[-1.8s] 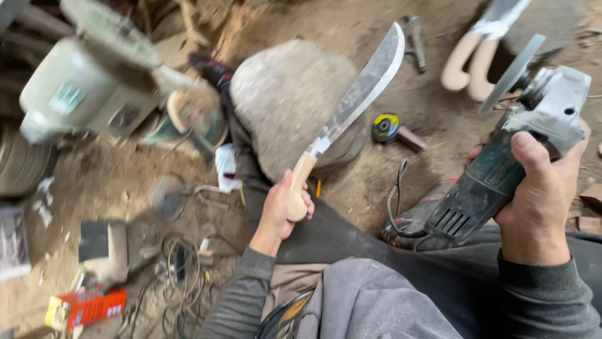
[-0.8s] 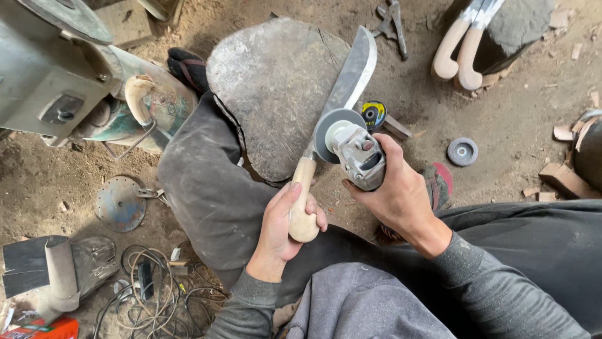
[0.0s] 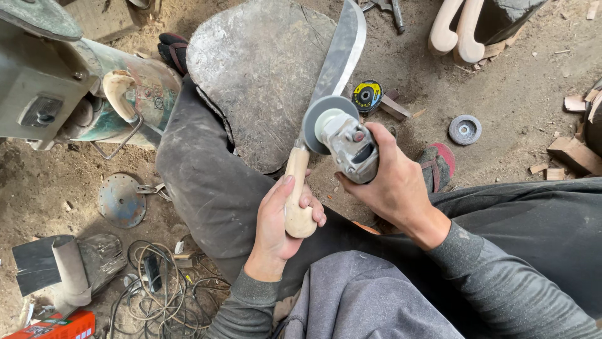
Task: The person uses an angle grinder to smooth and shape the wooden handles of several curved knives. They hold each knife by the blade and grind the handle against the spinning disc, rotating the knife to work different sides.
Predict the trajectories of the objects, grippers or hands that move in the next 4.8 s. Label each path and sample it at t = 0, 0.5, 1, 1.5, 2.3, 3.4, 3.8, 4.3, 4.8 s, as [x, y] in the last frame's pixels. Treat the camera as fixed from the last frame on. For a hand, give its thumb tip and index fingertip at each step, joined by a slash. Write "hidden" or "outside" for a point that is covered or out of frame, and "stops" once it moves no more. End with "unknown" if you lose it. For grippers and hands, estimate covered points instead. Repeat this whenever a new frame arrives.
curved knife with wooden handle: [321, 104] [319, 102] [320, 101] [324, 99] [329, 99] [337, 98] stops
angle grinder: [345, 141] [345, 142] [346, 142] [347, 141] [349, 141] [357, 138] [359, 141] [361, 138] [360, 143]
left hand: [288, 176]/[310, 170] [283, 175]/[309, 170] [294, 176]/[309, 174] [301, 177]/[309, 169] [302, 178]/[309, 169] [306, 179]/[302, 156] [307, 176]/[300, 150] [305, 173]/[296, 142] [299, 169]/[293, 138]
right hand: [339, 177]/[369, 121] [338, 178]/[370, 122] [339, 177]/[373, 121] [340, 175]/[375, 118] [341, 174]/[373, 118] [347, 177]/[382, 121] [349, 177]/[385, 121] [352, 177]/[387, 119] [350, 180]/[385, 123]

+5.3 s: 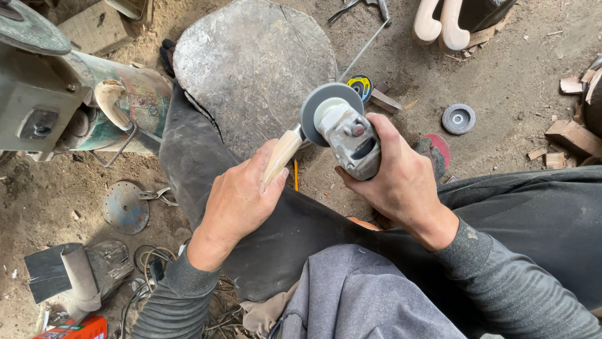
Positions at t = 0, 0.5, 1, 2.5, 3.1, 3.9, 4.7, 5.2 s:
curved knife with wooden handle: [325, 98] [327, 97] [324, 96] [328, 100] [327, 99] [327, 106] [327, 108] [327, 111]
left hand: [284, 174]/[277, 137] [283, 176]/[275, 139] [282, 173]/[273, 136] [278, 179]/[274, 135] [277, 178]/[273, 134] [277, 183]/[282, 139] [277, 183]/[286, 142] [277, 182]/[288, 145]

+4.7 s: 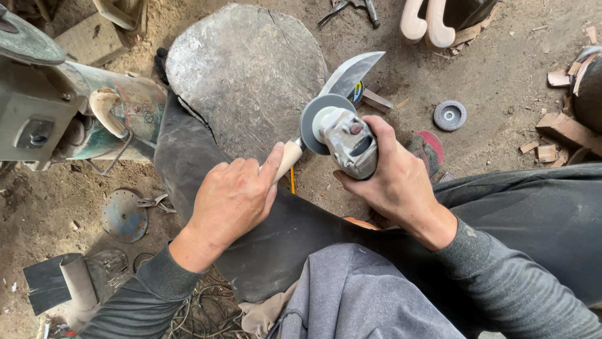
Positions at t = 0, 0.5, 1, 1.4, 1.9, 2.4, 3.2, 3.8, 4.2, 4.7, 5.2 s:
angle grinder: [344, 138] [342, 138] [341, 139] [338, 141] [340, 138] [341, 137] [341, 141] [336, 144] [335, 144] stops
left hand: [273, 186]/[280, 145] [273, 185]/[282, 148] [270, 181]/[283, 149] [266, 184]/[279, 149] [272, 187]/[278, 149] [273, 191]/[273, 148] [277, 180]/[276, 142] [272, 175]/[272, 141] [271, 180]/[270, 142] [278, 186]/[269, 152] [279, 189]/[274, 155]
right hand: [338, 178]/[366, 117] [336, 176]/[364, 115] [336, 179]/[362, 119] [333, 179]/[358, 121] [334, 178]/[361, 118] [335, 178]/[364, 116] [335, 179]/[363, 119] [334, 182]/[355, 123] [333, 183]/[356, 122] [331, 182]/[351, 126] [331, 183]/[351, 126]

